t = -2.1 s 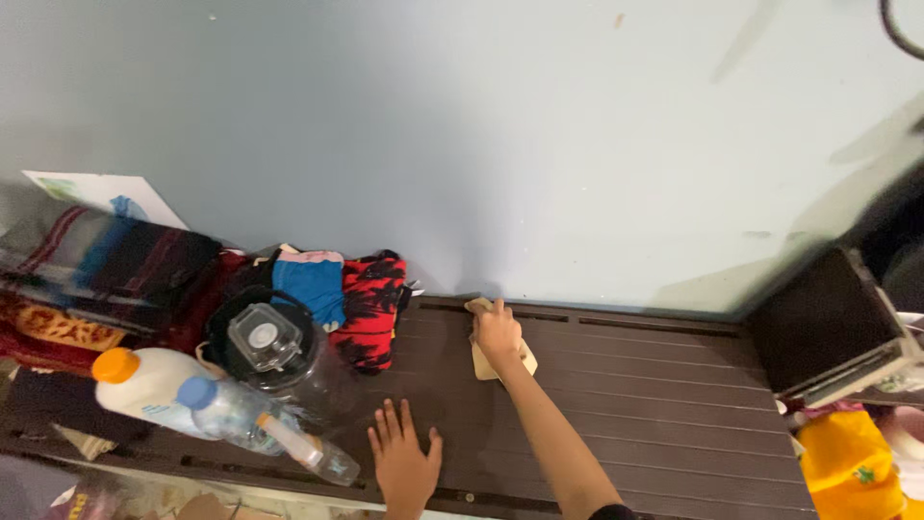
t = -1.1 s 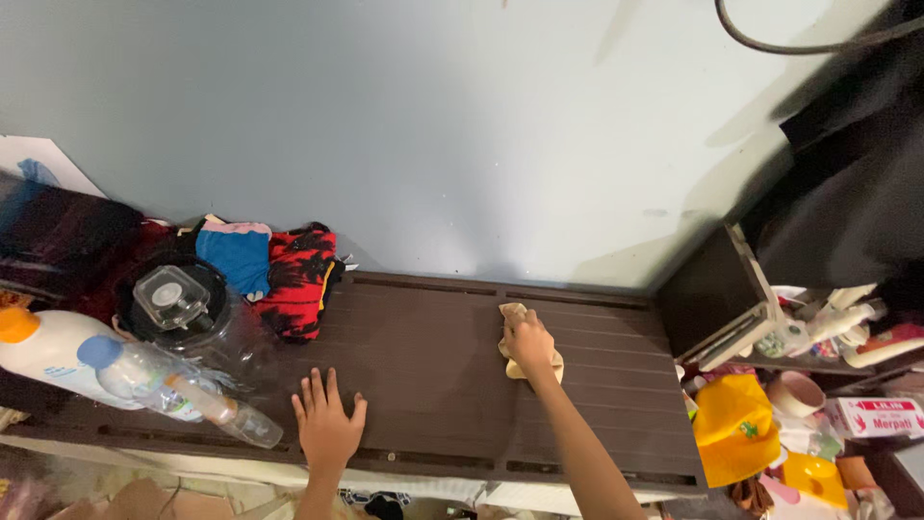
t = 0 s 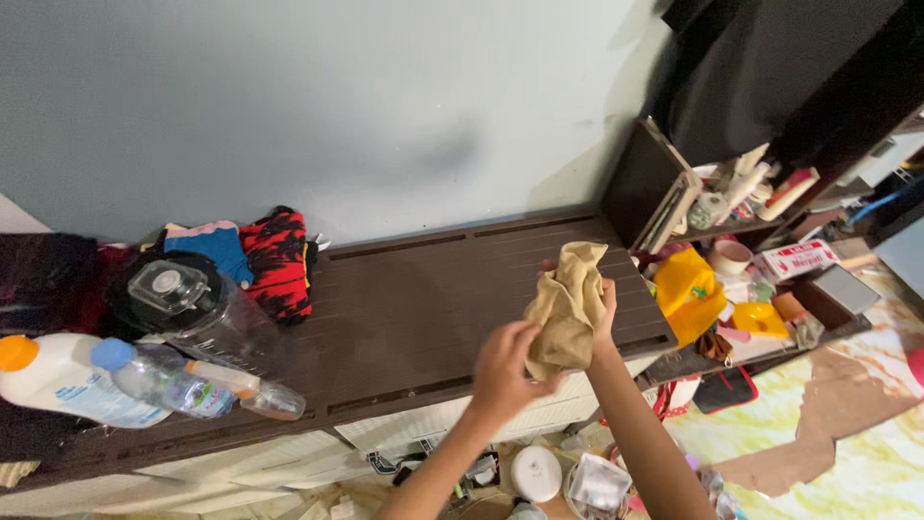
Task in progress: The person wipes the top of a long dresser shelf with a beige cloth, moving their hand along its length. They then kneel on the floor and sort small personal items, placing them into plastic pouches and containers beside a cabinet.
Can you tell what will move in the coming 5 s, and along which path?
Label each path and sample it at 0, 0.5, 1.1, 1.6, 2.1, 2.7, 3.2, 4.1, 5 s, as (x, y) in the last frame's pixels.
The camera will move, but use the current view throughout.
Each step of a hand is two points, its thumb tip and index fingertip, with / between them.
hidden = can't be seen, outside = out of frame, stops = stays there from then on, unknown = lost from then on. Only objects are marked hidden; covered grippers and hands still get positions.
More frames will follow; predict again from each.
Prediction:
beige cloth: (566, 311) (575, 348) (505, 329) (535, 344) (573, 354) (556, 338) (567, 376) (554, 426) (562, 383)
left hand: (561, 378)/(533, 335) (540, 330)/(533, 341) (536, 297)/(548, 296) (520, 285)/(535, 289) (551, 344)/(563, 299) (460, 276)/(458, 253) (550, 334)/(548, 328) (579, 388)/(568, 378) (464, 326)/(465, 320)
right hand: (598, 276)/(559, 258) (619, 305)/(601, 291) (558, 350)/(563, 307) (561, 342)/(551, 347) (623, 325)/(595, 310) (635, 323)/(597, 316) (616, 322)/(588, 317) (598, 367)/(598, 358) (569, 368)/(586, 336)

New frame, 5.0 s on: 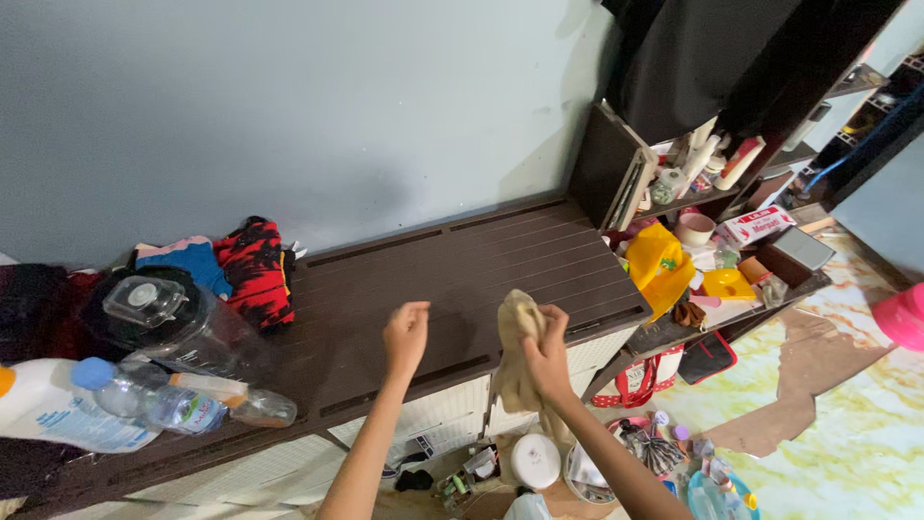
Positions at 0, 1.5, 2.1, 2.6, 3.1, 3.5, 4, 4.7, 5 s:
beige cloth: (521, 354) (557, 314) (412, 371) (438, 342) (475, 309) (423, 323) (515, 284) (528, 284) (489, 286)
left hand: (424, 310)/(427, 305) (410, 334)/(384, 320) (362, 336)/(358, 320) (367, 336)/(348, 318) (381, 336)/(363, 321) (377, 311)/(370, 310) (426, 269)/(410, 251) stops
right hand: (527, 339)/(540, 307) (551, 292)/(550, 273) (381, 360)/(372, 338) (418, 334)/(410, 312) (462, 278)/(460, 262) (386, 308)/(376, 287) (500, 259)/(506, 254) (503, 260)/(506, 242) (452, 275)/(440, 256)

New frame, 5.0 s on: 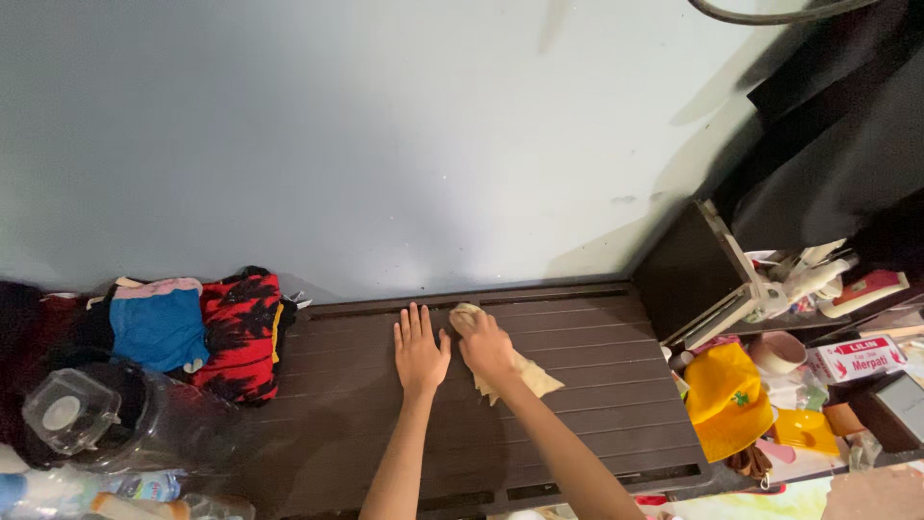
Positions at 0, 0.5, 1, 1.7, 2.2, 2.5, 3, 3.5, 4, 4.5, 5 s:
beige cloth: (502, 364) (517, 346) (610, 335) (585, 384) (524, 430) (595, 426) (669, 431) (603, 455) (554, 508) (679, 471) outside
left hand: (440, 330)/(420, 306) (440, 334)/(417, 309) (440, 338)/(416, 313) (445, 338)/(422, 314) (467, 346)/(448, 323) (477, 363)/(456, 336) (481, 363)/(460, 337) (486, 360)/(464, 335) (489, 362)/(465, 332) (495, 370)/(470, 336) (500, 372)/(475, 339)
right hand: (462, 341)/(453, 317) (502, 324)/(506, 318) (610, 307)/(617, 304) (565, 346)/(575, 322) (485, 392)/(486, 363) (580, 411)/(586, 398) (662, 397)/(668, 371) (563, 413)/(571, 387) (515, 479)/(507, 445) (671, 488)/(666, 450) (561, 496)/(561, 463)

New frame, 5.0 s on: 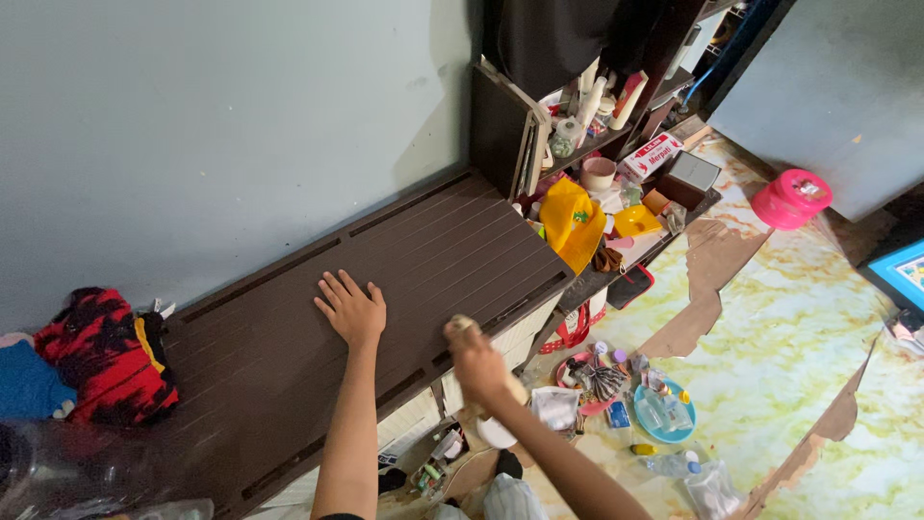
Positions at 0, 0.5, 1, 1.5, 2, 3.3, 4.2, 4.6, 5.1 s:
beige cloth: (481, 371) (469, 373) (540, 281) (543, 268) (538, 262) (533, 291) (449, 254) (457, 230) (478, 215)
left hand: (369, 280)/(336, 264) (371, 283)/(337, 267) (368, 291)/(337, 277) (366, 296)/(335, 281) (364, 292)/(330, 281) (394, 272)/(367, 259) stops
right hand: (457, 347)/(448, 324) (447, 354)/(422, 342) (535, 290)/(526, 275) (537, 274)/(528, 260) (521, 254)/(511, 244) (495, 277)/(487, 261) (413, 241)/(400, 226) (425, 208)/(420, 201) (463, 194)/(465, 192)

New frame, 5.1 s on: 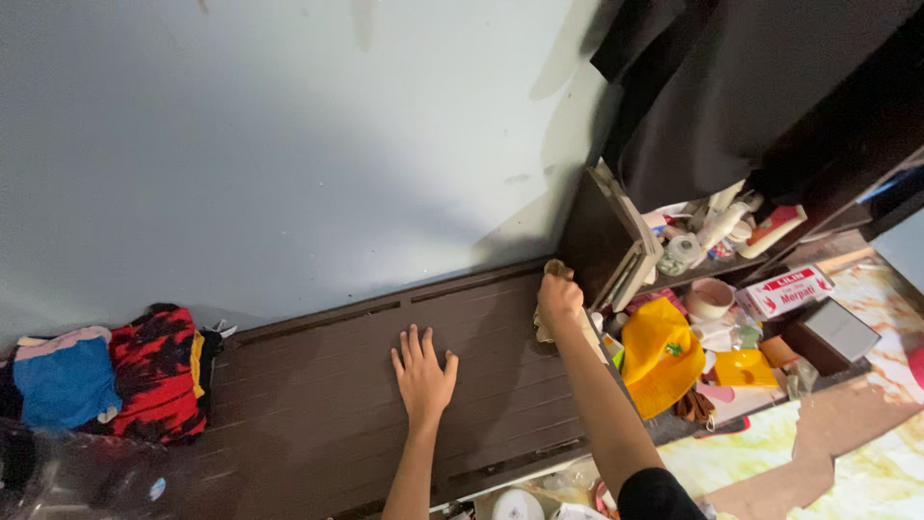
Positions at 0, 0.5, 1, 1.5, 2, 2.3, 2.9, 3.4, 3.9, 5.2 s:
beige cloth: (559, 308) (601, 355) (620, 394) (637, 423) (523, 466) (603, 427) (532, 451) (614, 396) (579, 400) (516, 397)
left hand: (446, 353)/(424, 329) (448, 351)/(426, 328) (451, 350)/(430, 327) (455, 350)/(432, 327) (457, 351)/(436, 326) (456, 353)/(437, 326) (451, 350)/(435, 329) (445, 349)/(436, 329) (445, 351)/(431, 332) (422, 350)/(420, 331)
right hand: (548, 280)/(551, 278) (578, 320)/(578, 307) (614, 371)/(612, 347) (622, 421)/(626, 397) (489, 445)/(482, 419) (586, 399)/(583, 385) (481, 420)/(487, 413) (605, 379)/(598, 366) (560, 356)/(560, 348) (481, 351)/(488, 360)

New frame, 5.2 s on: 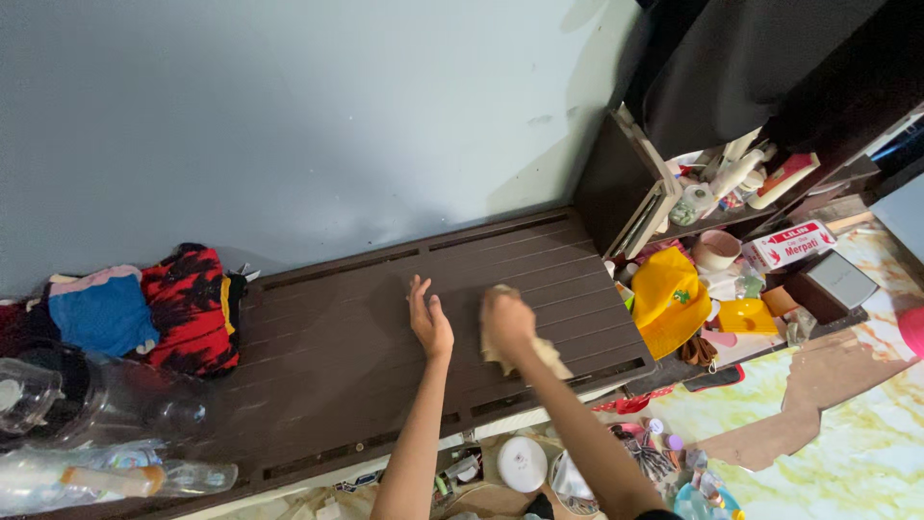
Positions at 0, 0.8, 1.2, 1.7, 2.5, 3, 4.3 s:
beige cloth: (521, 341) (566, 319) (483, 324) (538, 266) (596, 315) (632, 368) outside
left hand: (432, 293)/(430, 276) (416, 289)/(422, 276) (420, 292)/(413, 275) (438, 295)/(422, 275) (427, 289)/(417, 274) (429, 290)/(411, 266) outside
right hand: (488, 298)/(494, 306) (549, 296)/(558, 287) (443, 315)/(431, 298) (529, 248)/(531, 244) (595, 295)/(591, 276) (620, 380)/(618, 349) outside

